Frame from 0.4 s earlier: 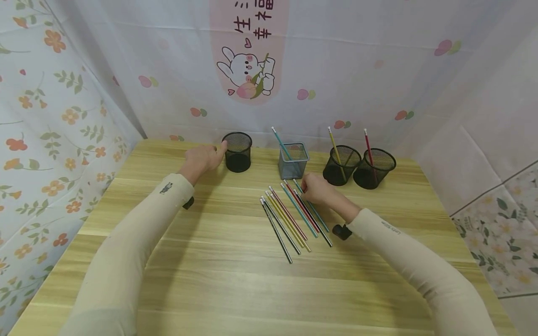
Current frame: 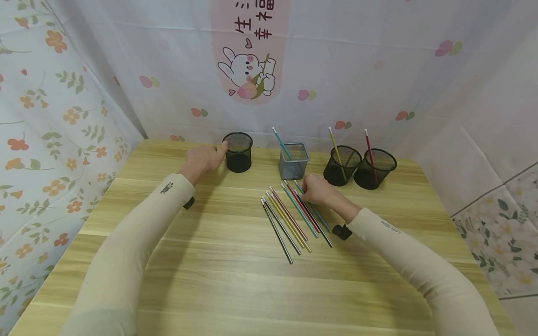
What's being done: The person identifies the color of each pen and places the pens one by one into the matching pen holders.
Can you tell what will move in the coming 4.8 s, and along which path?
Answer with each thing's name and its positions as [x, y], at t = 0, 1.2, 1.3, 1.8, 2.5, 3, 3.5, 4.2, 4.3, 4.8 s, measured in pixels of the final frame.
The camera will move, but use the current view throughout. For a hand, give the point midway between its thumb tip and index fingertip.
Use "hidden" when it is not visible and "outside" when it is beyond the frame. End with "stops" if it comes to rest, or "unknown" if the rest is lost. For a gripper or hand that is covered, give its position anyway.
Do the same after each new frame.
blue pencil: [313, 207] [318, 204] [319, 204] [321, 204] [322, 205] [323, 203] [322, 197] [317, 181] [316, 177] [317, 160]
right hand: [310, 195] [311, 194] [312, 194] [313, 194] [313, 194] [315, 191] [315, 185] [316, 169] [316, 166] [323, 150]

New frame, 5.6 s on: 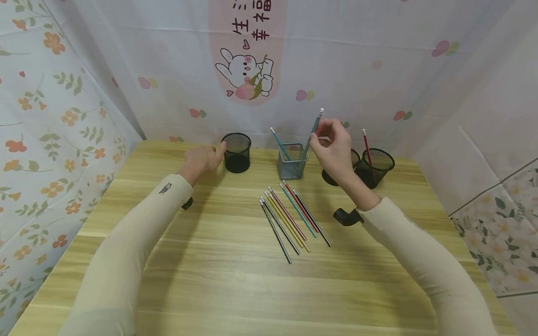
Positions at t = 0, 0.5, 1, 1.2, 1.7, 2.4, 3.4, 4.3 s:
blue pencil: [310, 139] [310, 131] [304, 132] [302, 135] [299, 147] [283, 151] stops
right hand: [319, 133] [318, 125] [311, 124] [308, 129] [303, 140] [304, 145] [312, 149] [306, 180]

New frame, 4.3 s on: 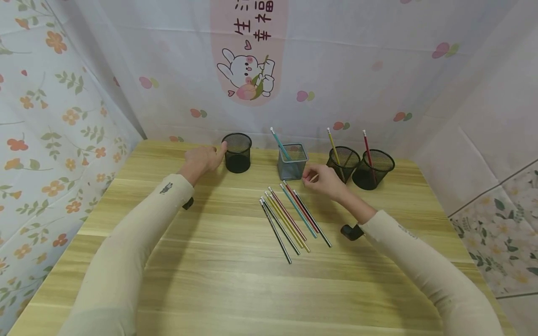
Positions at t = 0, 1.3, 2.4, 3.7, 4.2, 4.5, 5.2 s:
black pencil: [312, 218] [315, 219] [320, 218] [324, 206] [320, 200] [316, 196] [308, 188]
right hand: [307, 181] [304, 200] [307, 200] [316, 183] [315, 176] [313, 172] [310, 164]

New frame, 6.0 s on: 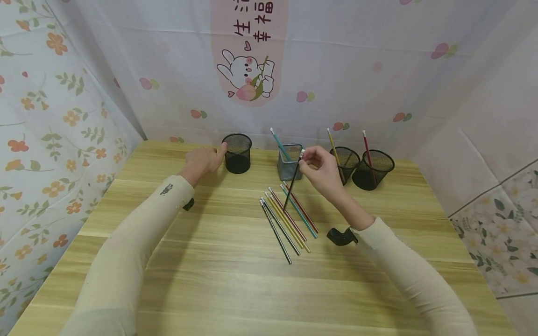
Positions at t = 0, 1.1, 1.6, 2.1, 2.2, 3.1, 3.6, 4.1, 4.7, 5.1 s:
black pencil: [293, 181] [276, 163] [268, 154] [262, 143] [262, 141] [256, 128] [248, 142] [244, 149] stops
right hand: [304, 160] [289, 148] [281, 137] [276, 127] [276, 126] [268, 115] [256, 126] [251, 134] [266, 140] [276, 150]

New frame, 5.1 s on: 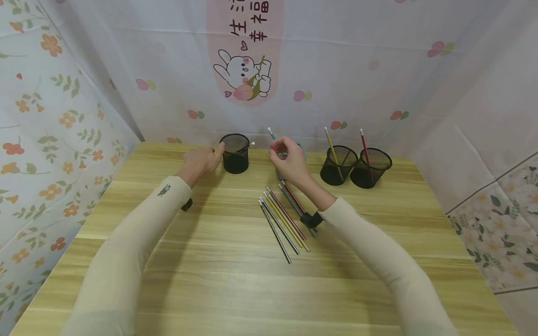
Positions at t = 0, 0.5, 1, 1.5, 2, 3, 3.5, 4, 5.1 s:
red pencil: [298, 205] [298, 205] [298, 205] [298, 205] [298, 205] [307, 206] [312, 205] [319, 204] [329, 194]
right hand: [273, 149] [286, 164] [297, 180] [307, 196] [306, 199] [304, 200] [307, 200] [311, 196] [323, 187]

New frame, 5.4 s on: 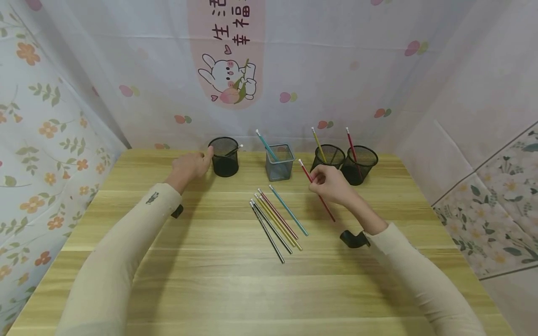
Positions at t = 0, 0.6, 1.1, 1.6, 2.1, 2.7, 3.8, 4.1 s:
red pencil: [317, 190] [323, 182] [330, 173] [340, 162] [351, 151] [362, 140] [371, 130] [369, 131]
right hand: [315, 184] [323, 174] [333, 166] [345, 156] [357, 147] [368, 136] [379, 122] [378, 123]

